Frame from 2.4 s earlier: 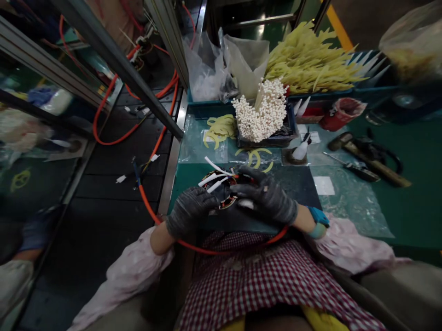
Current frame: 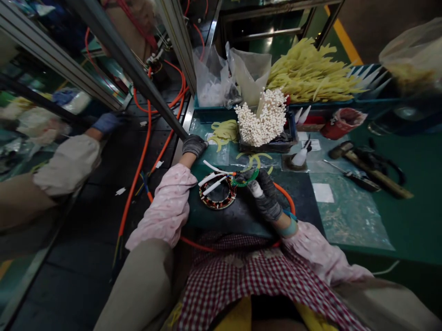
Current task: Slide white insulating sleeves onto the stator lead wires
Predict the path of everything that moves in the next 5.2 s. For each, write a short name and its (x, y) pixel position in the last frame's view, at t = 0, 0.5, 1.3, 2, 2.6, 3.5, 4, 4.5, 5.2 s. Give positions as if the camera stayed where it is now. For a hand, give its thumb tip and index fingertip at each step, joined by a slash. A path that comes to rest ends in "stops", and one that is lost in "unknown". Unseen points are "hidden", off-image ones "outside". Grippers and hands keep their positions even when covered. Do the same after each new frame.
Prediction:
copper-wound stator with orange cable: (218, 190) (218, 190) (218, 190) (218, 190) (214, 191) (212, 201) (212, 200) (220, 200) (231, 201)
curved green circuit board: (247, 178) (247, 178) (250, 180) (233, 197) (210, 200) hidden hidden hidden hidden
left hand: (205, 145)/(201, 145) (200, 143)/(201, 142) (235, 189)/(236, 187) (224, 185)/(216, 187) (219, 180)/(213, 180) (209, 226)/(200, 191) (210, 223)/(200, 192) (225, 224)/(211, 190) (232, 223)/(221, 190)
right hand: (247, 179)/(242, 175) (250, 178)/(243, 173) (246, 179)/(243, 177) (224, 205)/(221, 203) (209, 202)/(206, 199) (214, 218)/(208, 219) (212, 217)/(203, 217) unknown

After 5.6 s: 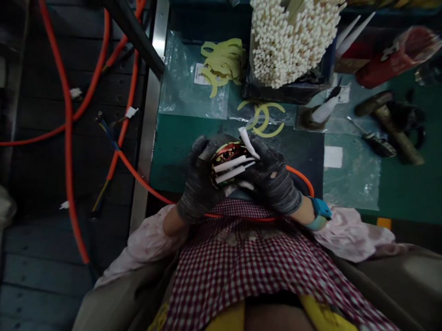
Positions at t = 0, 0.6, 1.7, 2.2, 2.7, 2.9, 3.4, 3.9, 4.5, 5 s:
copper-wound stator with orange cable: (230, 163) (246, 159) (220, 146) stops
thin cotton swab: hidden hidden hidden hidden (240, 176) (233, 168) hidden hidden hidden (231, 162)
left hand: (242, 187)/(219, 145) (242, 178)/(242, 139) (226, 164)/(232, 155) (229, 164)/(229, 158) (229, 164)/(226, 158) (230, 165)/(228, 159) (229, 163)/(231, 157) (229, 162)/(228, 159) (228, 162)/(231, 156) (230, 164)/(230, 159)
right hand: (238, 171)/(239, 141) (248, 174)/(243, 167) (293, 80)/(303, 59) (385, 51)/(385, 64) (256, 192)/(248, 188) (234, 165)/(233, 158) (224, 140)/(219, 144) (224, 144)/(221, 144) (226, 149)/(221, 145) (231, 173)/(228, 173)

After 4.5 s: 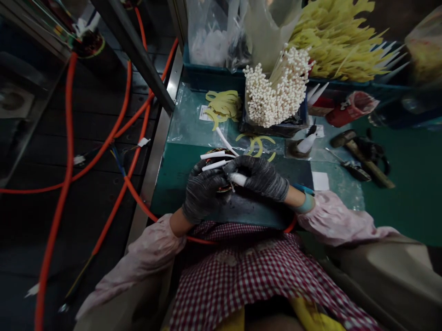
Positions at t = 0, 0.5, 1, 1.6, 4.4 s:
left hand: (229, 187)/(232, 181) (231, 188)/(231, 184) (229, 186)/(231, 182) (213, 191)/(216, 189) (225, 195)/(222, 185)
right hand: (228, 175)/(224, 172) (232, 197)/(229, 197) (229, 151)/(224, 142) (228, 156)/(222, 148) (244, 222)/(236, 219)

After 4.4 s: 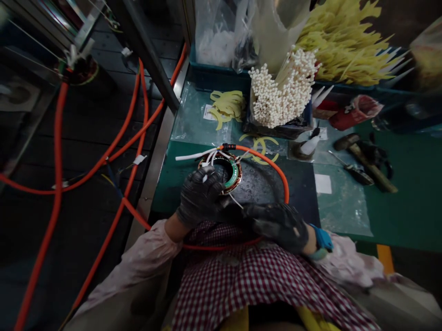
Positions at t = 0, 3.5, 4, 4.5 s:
copper-wound stator with orange cable: (222, 172) (228, 193) (239, 190) (251, 181)
curved green circuit board: (233, 176) (239, 192) (246, 189) (252, 187)
thin cotton swab: (235, 201) (239, 232) (248, 221) (263, 205)
small white glue bottle: (309, 146) (243, 210) (258, 197) (273, 185)
left hand: (228, 195)/(224, 185) (223, 201)/(215, 180) (242, 192)/(243, 171) (266, 164)/(260, 158)
right hand: (247, 221)/(238, 219) (234, 217)/(237, 201) unknown

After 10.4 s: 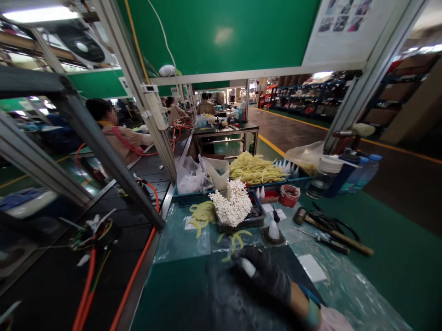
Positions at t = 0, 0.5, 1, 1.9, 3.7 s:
small white glue bottle: (274, 230) (274, 230) (274, 230) (274, 227) (257, 264)
right hand: (241, 263)/(230, 258) (242, 259)/(232, 253) (240, 256)/(230, 250) (269, 225)/(271, 222) (282, 232)/(275, 229)

